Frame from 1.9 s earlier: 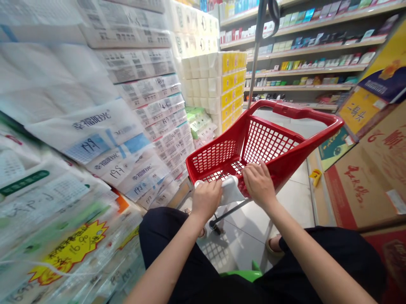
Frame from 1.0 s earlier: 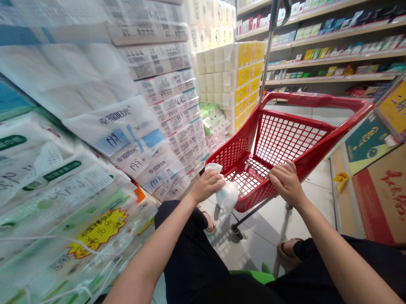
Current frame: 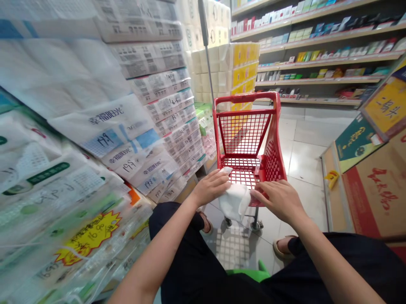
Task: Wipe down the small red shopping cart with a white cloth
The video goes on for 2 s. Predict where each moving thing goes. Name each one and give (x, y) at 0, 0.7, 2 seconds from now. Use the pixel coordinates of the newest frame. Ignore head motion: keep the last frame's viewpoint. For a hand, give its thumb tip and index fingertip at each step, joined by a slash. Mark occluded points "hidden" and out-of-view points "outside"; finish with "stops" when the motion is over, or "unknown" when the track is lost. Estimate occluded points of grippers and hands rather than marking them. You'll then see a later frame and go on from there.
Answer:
white cloth: (233, 198) (255, 206) (236, 189)
left hand: (227, 191)/(231, 187) (253, 202)/(250, 195) (241, 202)/(242, 195)
right hand: (253, 192)/(259, 192) (266, 192)/(267, 195) (269, 198)/(270, 201)

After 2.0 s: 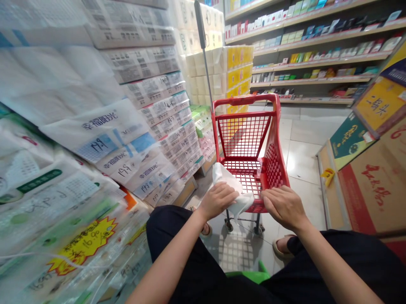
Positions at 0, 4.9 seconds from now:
left hand: (237, 204)/(239, 196) (237, 190)/(233, 188)
right hand: (265, 198)/(265, 201) (248, 189)/(255, 193)

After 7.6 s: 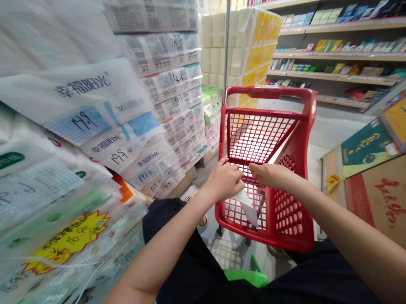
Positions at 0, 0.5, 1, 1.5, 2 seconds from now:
small red shopping cart: (263, 167) (269, 172) (267, 171) (272, 171) (273, 173)
white cloth: (246, 203) (262, 208) (240, 219) (254, 223) (268, 228)
left hand: (241, 180)/(238, 182) (250, 191)/(249, 193) (224, 222)/(231, 219) (251, 234)/(243, 221) (258, 219)/(251, 214)
right hand: (256, 174)/(255, 175) (290, 242)/(280, 234) (279, 236)/(276, 236) (291, 230)/(289, 233) (273, 228)/(275, 232)

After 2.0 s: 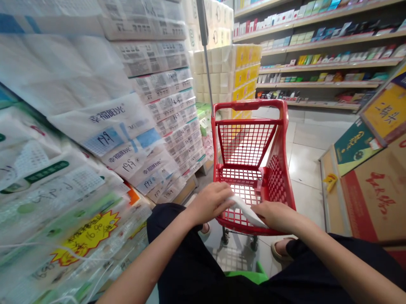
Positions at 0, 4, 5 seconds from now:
white cloth: (244, 210) hidden (236, 194)
right hand: (257, 217)/(259, 221) (266, 212)/(277, 223) (274, 205)/(282, 215)

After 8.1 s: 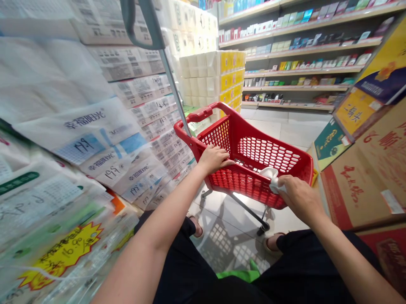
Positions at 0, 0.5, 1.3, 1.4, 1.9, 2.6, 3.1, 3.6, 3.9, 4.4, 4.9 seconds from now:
small red shopping cart: (246, 159) (246, 159) (253, 160) (253, 160) (263, 159) (263, 155) (262, 154) (260, 155) (262, 154) (261, 155) (260, 158)
white cloth: (272, 179) (247, 170) (265, 168) (265, 168) (241, 158) (236, 157) (256, 161) (269, 159) (278, 159) (248, 156) (223, 146)
left hand: (234, 163)/(225, 161) (238, 166)/(229, 162) (204, 155)/(195, 147) (206, 155)/(197, 150) (224, 157)/(214, 152) (220, 151)/(217, 155) (230, 157)/(222, 149) (226, 153)/(220, 148) (231, 156)/(223, 147) (224, 156)/(218, 148) (219, 156)/(215, 150)
right hand: (278, 189)/(279, 186) (252, 175)/(253, 172) (267, 171)/(269, 166) (268, 168)/(269, 164) (227, 169)/(228, 159) (222, 170)/(222, 167) (242, 168)/(247, 164) (261, 167)/(262, 161) (270, 160)/(273, 154) (243, 161)/(240, 152) (226, 142)/(227, 137)

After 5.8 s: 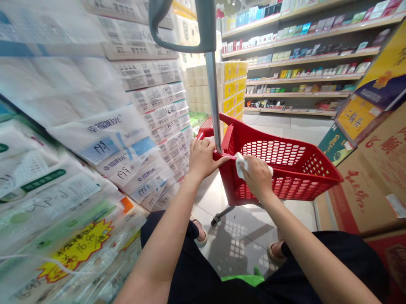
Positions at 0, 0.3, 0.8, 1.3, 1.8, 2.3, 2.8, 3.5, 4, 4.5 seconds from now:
small red shopping cart: (263, 160) (260, 161) (253, 158) (242, 159) (236, 160) (237, 160) (238, 160) (237, 161) stops
white cloth: (244, 165) (249, 169) (277, 176) (263, 181) (261, 182) (245, 177) (264, 185) (295, 194) (278, 189) (267, 190)
left hand: (228, 157)/(217, 152) (222, 157)/(211, 153) (223, 161)/(220, 152) (230, 163)/(226, 163) (229, 165)/(225, 165) (228, 166)/(223, 166) (230, 167)/(226, 166) (230, 168)/(227, 167) stops
right hand: (244, 165)/(244, 160) (251, 171)/(250, 164) (277, 175)/(279, 171) (266, 184)/(265, 175) (261, 180)/(263, 175) (248, 181)/(245, 170) (262, 186)/(262, 175) (293, 191)/(291, 182) (259, 180)/(260, 177) (266, 188)/(263, 180)

